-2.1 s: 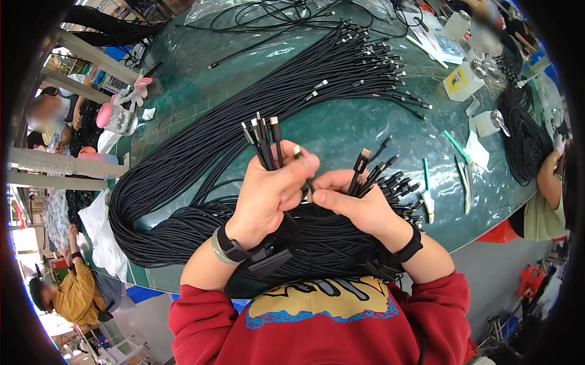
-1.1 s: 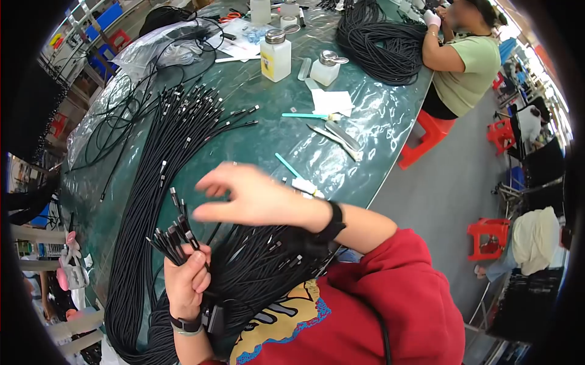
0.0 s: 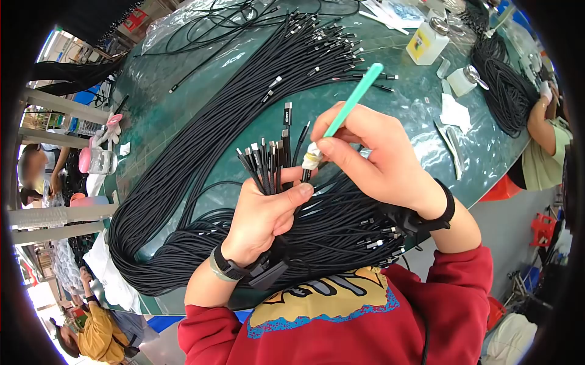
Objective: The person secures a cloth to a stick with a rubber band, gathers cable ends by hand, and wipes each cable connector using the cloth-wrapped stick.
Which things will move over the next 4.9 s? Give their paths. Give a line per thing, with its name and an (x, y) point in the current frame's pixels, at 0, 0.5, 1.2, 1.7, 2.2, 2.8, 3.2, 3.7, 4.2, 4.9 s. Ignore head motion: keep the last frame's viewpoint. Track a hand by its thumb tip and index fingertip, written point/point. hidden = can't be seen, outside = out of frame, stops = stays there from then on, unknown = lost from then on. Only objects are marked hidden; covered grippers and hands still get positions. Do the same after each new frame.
green stick with yellowed cloth tip: (346, 112) (331, 116) (457, 62) (493, 62) (478, 61) (350, 117) (351, 114) (342, 128) (371, 109) (351, 133)
left hand: (305, 188)/(306, 171) (307, 189)/(309, 171) (303, 184)/(313, 182) (291, 180)/(310, 175) (295, 180)/(306, 185) (294, 184)/(304, 190) (295, 183)/(307, 192) (291, 181)/(305, 193) (295, 186)/(306, 189) (309, 195)/(308, 193)
right hand: (327, 144)/(323, 135) (318, 147)/(312, 138) (447, 71)/(444, 63) (487, 68)/(490, 66) (476, 65)/(472, 57) (322, 157)/(319, 148) (323, 157)/(320, 148) (321, 159)/(320, 149) (336, 143)/(336, 132) (330, 171)/(320, 164)

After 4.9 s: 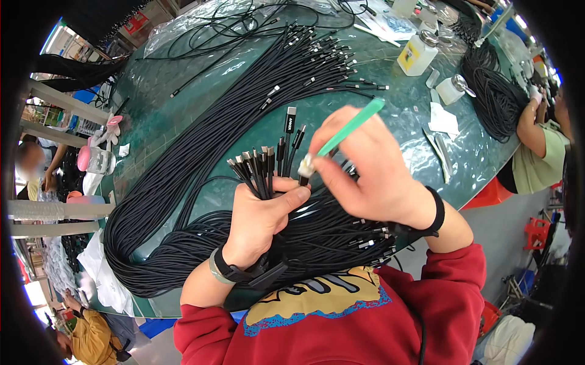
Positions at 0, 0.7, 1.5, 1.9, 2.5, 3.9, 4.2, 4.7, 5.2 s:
bunch of black USB cables: (266, 177) (270, 176) (270, 170) (268, 183) (272, 177) (257, 168) (257, 173) (256, 169) (252, 174)
green stick with yellowed cloth tip: (343, 133) (347, 143) (366, 140) (359, 175) (415, 102) (408, 117) stops
left hand: (305, 192)/(304, 191) (294, 184)/(302, 191) (283, 181)/(293, 197) (308, 194)/(305, 192) (302, 187)/(306, 191) (255, 161)/(278, 155) (255, 161)/(277, 148) (246, 164)/(258, 152) (262, 175)/(260, 160)
right hand: (324, 168)/(316, 160) (327, 159)/(323, 153) (333, 152)/(334, 148) (342, 171)/(342, 166) (410, 124)/(412, 115) (274, 176)/(263, 169) (266, 187)/(262, 182) (274, 176)/(269, 186) (272, 192)/(268, 202)

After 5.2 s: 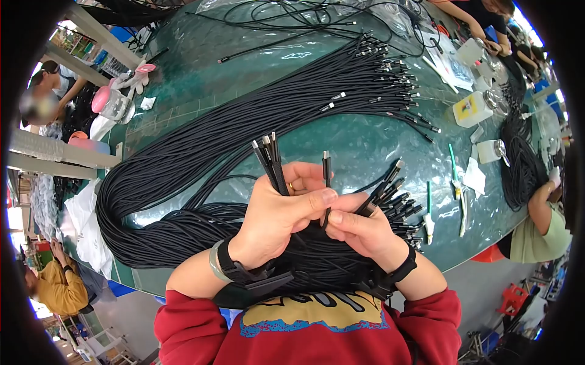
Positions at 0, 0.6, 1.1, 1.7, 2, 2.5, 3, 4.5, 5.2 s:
bunch of black USB cables: (315, 187) (328, 188) (328, 194) (329, 185) (317, 190) (322, 186) (325, 190) (348, 196) (363, 208)
left hand: (329, 194)/(327, 174) (328, 195)/(331, 174) (331, 182)/(350, 175) (315, 173)/(327, 164) (320, 169)/(319, 164) (324, 174)/(322, 167) (322, 180)/(324, 164) (331, 180)/(351, 172) (328, 186)/(328, 165)
right hand: (334, 215)/(323, 222) (325, 218)/(332, 214) (321, 213)/(320, 212) (333, 204)/(325, 206) (322, 216)/(318, 216) (324, 214)/(322, 215) (324, 212)/(323, 213) (327, 205)/(322, 202) (329, 211)/(323, 214)

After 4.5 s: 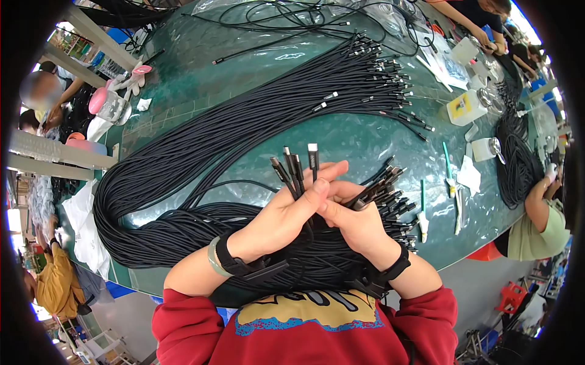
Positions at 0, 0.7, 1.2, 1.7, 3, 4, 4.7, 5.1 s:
bunch of black USB cables: (338, 193) (353, 205) (354, 198) (361, 196) (360, 189) (363, 189) stops
left hand: (320, 177)/(342, 170) (318, 184)/(318, 163) (318, 183)/(318, 177) (310, 168)/(333, 171) (330, 190)/(329, 187) (321, 179)/(330, 174) (304, 164)/(336, 166) (290, 161)/(321, 157)
right hand: (317, 202)/(313, 200) (320, 209)/(314, 211) (313, 217)/(321, 209) (324, 200)/(322, 196) (317, 212)/(314, 202) (315, 211)/(321, 203) (320, 204)/(319, 198) (324, 205)/(315, 200)

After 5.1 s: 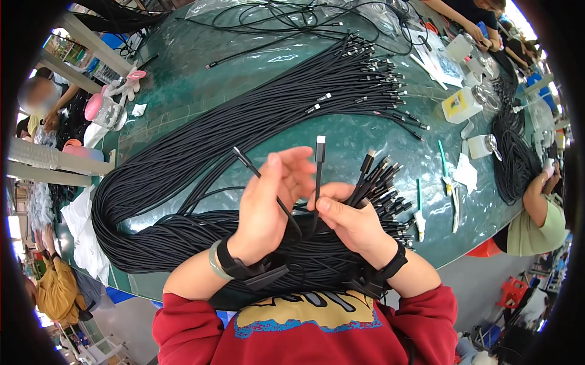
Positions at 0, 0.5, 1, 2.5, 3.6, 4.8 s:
bunch of black USB cables: (360, 192) (353, 193) (356, 196) (355, 194) (362, 199) (362, 273)
left hand: (283, 165)/(314, 159) (313, 194)/(316, 189) (310, 187)/(317, 183) (308, 186)/(305, 182) (331, 204)/(333, 188) (378, 266)/(369, 275)
right hand: (318, 207)/(310, 203) (319, 210)/(306, 211) (312, 217)/(307, 216) (313, 214)/(309, 218) (315, 215)/(317, 211) (361, 259)/(360, 243)

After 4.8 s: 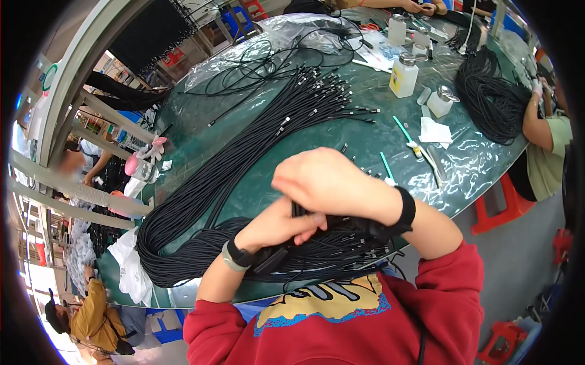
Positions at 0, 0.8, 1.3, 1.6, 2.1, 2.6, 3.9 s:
bunch of black USB cables: (300, 210) (310, 212) (311, 177) (308, 171) (305, 169) (305, 170) (291, 176)
green stick with white cloth flap: (388, 173) (388, 173) (391, 177) (417, 122) (419, 39) (418, 39) (352, 136)
left hand: (316, 206)/(316, 217) (341, 216)/(332, 223) (325, 186)/(330, 191) (325, 176)/(330, 180) (322, 172)/(327, 174) (322, 172)/(328, 175) (312, 175)/(317, 170)
right hand: (282, 190)/(285, 185) (288, 186)/(294, 192) (401, 190)/(408, 184) (420, 145)/(422, 143) (412, 50)/(416, 49) (413, 51)/(417, 50) (326, 150)/(322, 141)

